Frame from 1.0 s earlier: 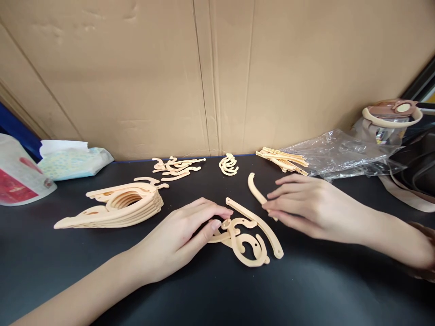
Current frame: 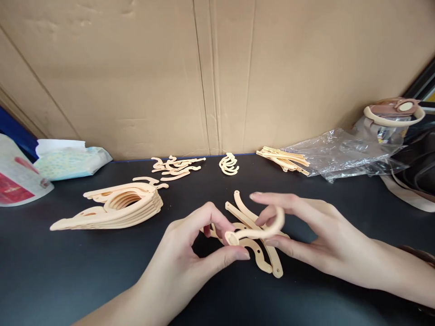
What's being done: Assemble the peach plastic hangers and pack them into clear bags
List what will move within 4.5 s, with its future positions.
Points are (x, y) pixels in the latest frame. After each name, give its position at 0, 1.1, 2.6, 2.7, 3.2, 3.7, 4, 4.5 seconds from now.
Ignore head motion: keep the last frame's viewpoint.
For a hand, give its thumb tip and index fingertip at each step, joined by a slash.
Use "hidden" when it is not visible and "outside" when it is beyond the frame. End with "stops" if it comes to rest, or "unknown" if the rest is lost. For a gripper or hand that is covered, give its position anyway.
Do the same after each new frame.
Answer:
peach plastic hanger hook: (264, 231) (275, 186) (273, 190) (271, 192) (267, 211) (271, 217) (263, 226) (261, 237)
curved peach hanger arm: (258, 232) (258, 232) (231, 233) (230, 238) (221, 251) (209, 256) (209, 264) (215, 275)
left hand: (250, 249)/(232, 244) (230, 244)/(235, 231) (221, 207)/(196, 223) (233, 224)/(192, 226) (248, 260)/(243, 269) (258, 274)/(245, 273) (278, 301)/(244, 281) (279, 312)/(247, 289)
right hand: (270, 238)/(252, 199) (275, 190)/(277, 208) (268, 195)/(272, 212) (268, 198)/(271, 218) (266, 214)/(264, 235) (267, 232)/(269, 234) (261, 243)/(265, 242) (262, 264)/(270, 258)

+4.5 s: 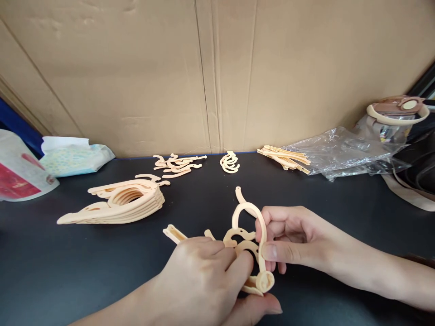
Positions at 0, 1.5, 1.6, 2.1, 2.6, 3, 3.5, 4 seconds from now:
peach plastic hanger hook: (259, 232) (216, 166) (216, 169) (230, 179) (250, 201) (256, 212) (255, 210) (259, 144)
curved peach hanger arm: (214, 268) (200, 218) (200, 221) (206, 232) (201, 259) (201, 266) (203, 246) (229, 193)
curved peach hanger arm: (252, 211) (268, 215) (270, 214) (259, 208) (264, 240) (263, 252) (263, 240) (270, 186)
left hand: (275, 302)/(245, 282) (218, 198)/(215, 185) (220, 199)/(217, 187) (229, 207)/(234, 214) (241, 233)/(252, 239) (239, 249)/(251, 256) (244, 240)/(247, 252) (217, 205)/(222, 183)
right hand: (258, 257)/(267, 252) (266, 201)/(265, 203) (263, 221)/(255, 211) (268, 211)/(262, 219) (268, 246)/(259, 246) (270, 258)/(265, 265) (263, 247)/(259, 253) (273, 188)/(277, 205)

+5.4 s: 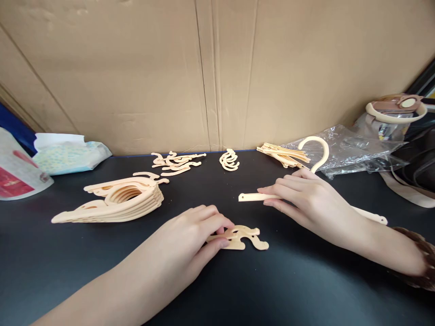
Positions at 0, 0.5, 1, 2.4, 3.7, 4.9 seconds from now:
peach plastic hanger hook: (322, 150) (319, 151) (315, 154) (294, 169) (282, 170) hidden
curved peach hanger arm: (268, 196) (264, 203) (261, 212) (255, 235) (250, 237) (240, 257)
curved peach hanger arm: (355, 211) (355, 212) (348, 214) (342, 224) (290, 218) (267, 187)
notched peach hanger end piece: (231, 233) (209, 221) (214, 219) (222, 245) (232, 217) (235, 245)
left hand: (226, 234)/(232, 240) (228, 219)/(206, 224) (218, 219)/(207, 238) (236, 245)/(220, 259) (230, 239)/(252, 198) (226, 253)/(258, 226)
right hand: (268, 199)/(261, 196) (267, 207)/(259, 202) (265, 214)/(256, 210) (263, 235)/(256, 243) (270, 228)/(267, 193) (263, 240)/(262, 239)

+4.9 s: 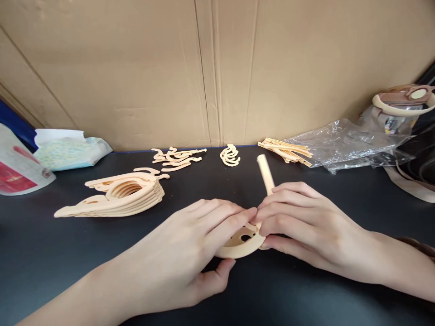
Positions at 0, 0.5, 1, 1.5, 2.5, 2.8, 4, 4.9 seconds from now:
peach plastic hanger hook: hidden (209, 195) (209, 230) (195, 232) (161, 236) (163, 235) (179, 229) hidden
curved peach hanger arm: (239, 251) (207, 225) (196, 254) (132, 236) (131, 254) (135, 252) (155, 243) hidden
curved peach hanger arm: (268, 181) (228, 164) (238, 203) (233, 221) (242, 240) (241, 236) (253, 245) (267, 215)
notched peach hanger end piece: (235, 239) (187, 232) (163, 232) (139, 232) (140, 239) (144, 239) (164, 225) hidden
notched peach hanger end piece: (255, 240) (255, 240) (261, 194) (288, 181) (282, 207) (280, 210) (294, 221) (285, 161)
left hand: (225, 247)/(258, 220) (200, 227)/(221, 189) (178, 256)/(218, 230) (232, 232)/(222, 225) (251, 242)/(241, 241) (251, 235)/(241, 235) (263, 247)/(258, 243) (249, 244)/(267, 237)
right hand: (263, 234)/(261, 233) (259, 254)/(261, 222) (272, 189)/(272, 188) (279, 175)/(261, 177) (272, 227)/(258, 219) (272, 221)/(257, 216) (276, 241)/(285, 236) (282, 178)/(268, 167)

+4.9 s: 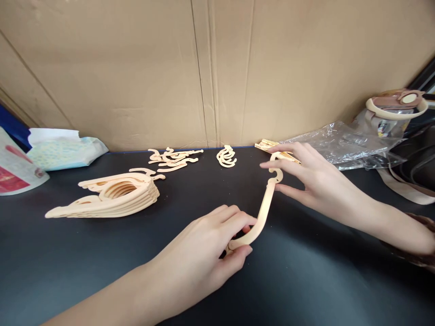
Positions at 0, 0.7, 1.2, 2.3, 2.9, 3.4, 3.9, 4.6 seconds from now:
peach plastic hanger hook: hidden (236, 221) (244, 221) hidden hidden hidden (91, 234) (91, 234)
curved peach hanger arm: hidden (226, 257) (242, 252) hidden hidden hidden (96, 264) (96, 264)
curved peach hanger arm: (262, 217) (265, 231) (254, 214) hidden hidden hidden (110, 220) (110, 220)
notched peach hanger end piece: hidden (221, 252) (222, 234) hidden hidden hidden (65, 255) (65, 255)
notched peach hanger end piece: (279, 163) (269, 204) (235, 209) hidden hidden hidden (81, 229) (81, 229)
left hand: (243, 246)/(261, 239) (237, 272)/(248, 209) (232, 258)/(246, 201) unknown
right hand: (276, 181)/(262, 169) (276, 213)/(272, 225) (263, 229)/(250, 209) (259, 211)/(254, 205) (259, 211)/(253, 206) (259, 211)/(252, 206) (260, 210)/(252, 205) (233, 162)/(235, 164)

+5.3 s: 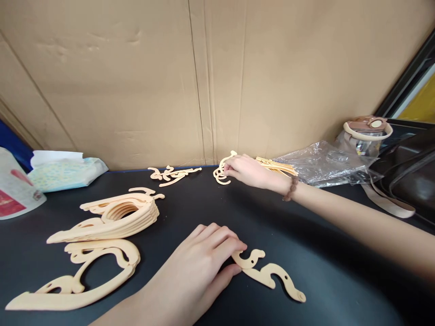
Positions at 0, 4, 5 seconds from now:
peach plastic hanger hook: (226, 164) (230, 232) (230, 235)
curved peach hanger arm: hidden (278, 215) (262, 226)
right hand: (223, 175)/(228, 177) (318, 237)/(305, 216) (254, 231)/(251, 218)

